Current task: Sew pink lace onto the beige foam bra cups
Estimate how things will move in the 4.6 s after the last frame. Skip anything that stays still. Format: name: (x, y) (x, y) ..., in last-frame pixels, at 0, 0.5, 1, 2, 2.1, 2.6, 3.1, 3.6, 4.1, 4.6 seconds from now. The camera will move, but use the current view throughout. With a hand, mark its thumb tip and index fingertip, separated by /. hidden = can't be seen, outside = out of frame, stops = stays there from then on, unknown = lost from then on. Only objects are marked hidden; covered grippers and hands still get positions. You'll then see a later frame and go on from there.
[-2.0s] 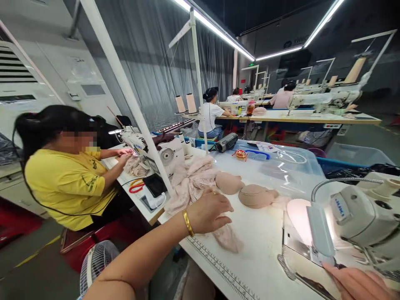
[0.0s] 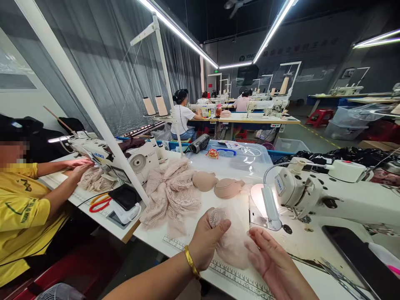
pink lace piece: (231, 240) (228, 245) (229, 241) (242, 253) (250, 246) (257, 227) (258, 225) (262, 227) (264, 217) (263, 213)
beige foam bra cup: hidden hidden (229, 187) (227, 252) (237, 238) (253, 223) (258, 223) (263, 224) (264, 216) (264, 211)
left hand: (231, 220)/(225, 217) (231, 224)/(221, 215) (230, 184)/(228, 179) (247, 256)/(258, 235) (244, 238)/(249, 229) (251, 229)/(250, 230) (258, 229)/(253, 228) (262, 230)/(256, 226) (262, 224)/(256, 220) (257, 212)/(255, 212)
right hand: (254, 234)/(248, 235) (253, 232)/(249, 242) (253, 228)/(248, 236) (260, 253)/(249, 245) (269, 249)/(257, 237) (273, 230)/(259, 227) (281, 234)/(266, 229) (282, 233)/(269, 228) stops

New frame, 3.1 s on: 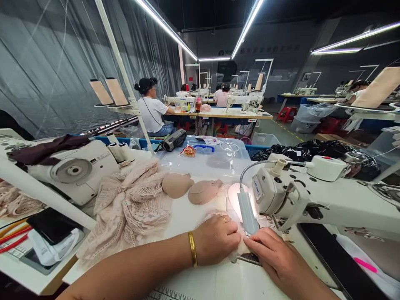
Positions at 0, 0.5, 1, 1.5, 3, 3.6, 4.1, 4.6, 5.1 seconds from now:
pink lace piece: (236, 233) (241, 234) (243, 221) (242, 218) (225, 286) (231, 283) (252, 281) (260, 271) (262, 271)
beige foam bra cup: (236, 235) (241, 234) (243, 223) (242, 218) (233, 296) (238, 292) (245, 269) (254, 256) (257, 257)
left hand: (236, 242)/(230, 242) (241, 242)/(234, 237) (240, 234)/(234, 228) (235, 219)/(233, 219) (221, 267)/(223, 254) (238, 266)/(235, 254) (227, 294)/(223, 298) (239, 279)/(244, 278) (243, 281)/(247, 280)
right hand: (260, 247)/(244, 243) (261, 244)/(248, 239) (260, 243)/(248, 237) (261, 243)/(248, 235) unknown

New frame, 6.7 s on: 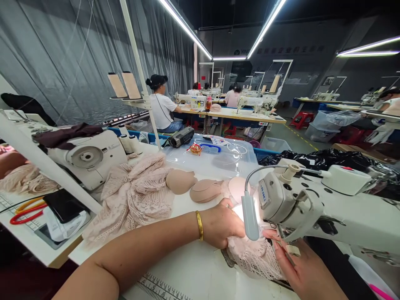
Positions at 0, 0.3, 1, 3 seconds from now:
pink lace piece: (253, 252) (251, 252) (252, 239) (246, 230)
left hand: (225, 236)/(232, 237) (223, 239)/(231, 238) (223, 278)/(240, 254) (230, 231)/(236, 233)
right hand: (274, 247)/(266, 231) (274, 256)/(261, 242) (273, 256)/(262, 247) (272, 246)/(264, 230)

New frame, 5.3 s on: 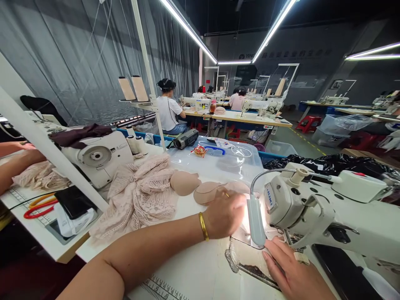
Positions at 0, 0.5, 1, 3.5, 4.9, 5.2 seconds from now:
pink lace piece: (245, 212) (240, 229) (238, 219) hidden hidden hidden
beige foam bra cup: (245, 214) (239, 233) (236, 221) hidden hidden hidden
pink lace piece: hidden hidden hidden (124, 194) (213, 270) (213, 257)
left hand: (238, 211)/(246, 206) (235, 236)/(232, 234) (244, 237)/(238, 240) (98, 125)/(104, 125) (167, 216)/(175, 210) (205, 249)/(213, 236)

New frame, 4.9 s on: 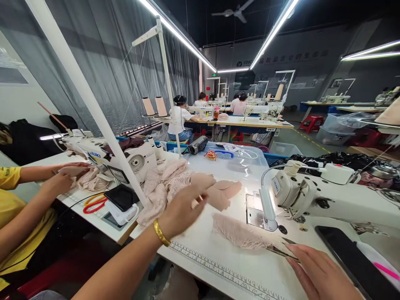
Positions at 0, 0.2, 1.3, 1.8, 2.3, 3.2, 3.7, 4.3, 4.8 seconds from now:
pink lace piece: (241, 233) (236, 232) (238, 251) (232, 249) (235, 246) (238, 264) (232, 211) (236, 208) (235, 207)
beige foam bra cup: hidden hidden hidden hidden (212, 181) (231, 249) (245, 228) (256, 231) (257, 232)
left hand: (203, 200)/(207, 197) (229, 229)/(234, 219) (217, 198)/(218, 192) (204, 181)/(205, 175) (210, 185)/(210, 182) (250, 262)/(255, 231) (242, 246)/(237, 238) (253, 231)/(248, 229) (251, 229)/(250, 229)

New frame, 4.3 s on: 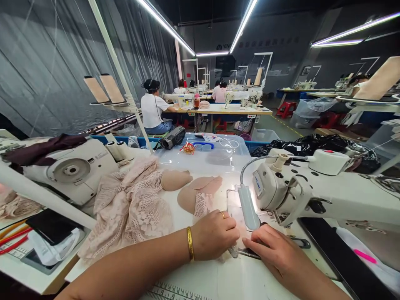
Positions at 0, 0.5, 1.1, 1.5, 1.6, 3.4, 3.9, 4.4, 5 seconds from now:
pink lace piece: (214, 213) (213, 213) (218, 213) (221, 211) (220, 211) (226, 288) (230, 283) (270, 299) (244, 263)
beige foam bra cup: (238, 239) (238, 240) (244, 238) (247, 236) (246, 237) outside (242, 294) (256, 292) (248, 246)
left hand: (234, 240)/(228, 238) (232, 237)/(231, 237) (241, 237)/(235, 234) (243, 231)/(238, 229) (243, 229)/(237, 228) (224, 265)/(231, 257) (231, 261)/(235, 254) outside (235, 265)/(233, 263)
right hand: (258, 246)/(243, 245) (261, 245)/(244, 243) (261, 240)/(247, 233) (262, 237)/(249, 228) (263, 237)/(249, 227) unknown

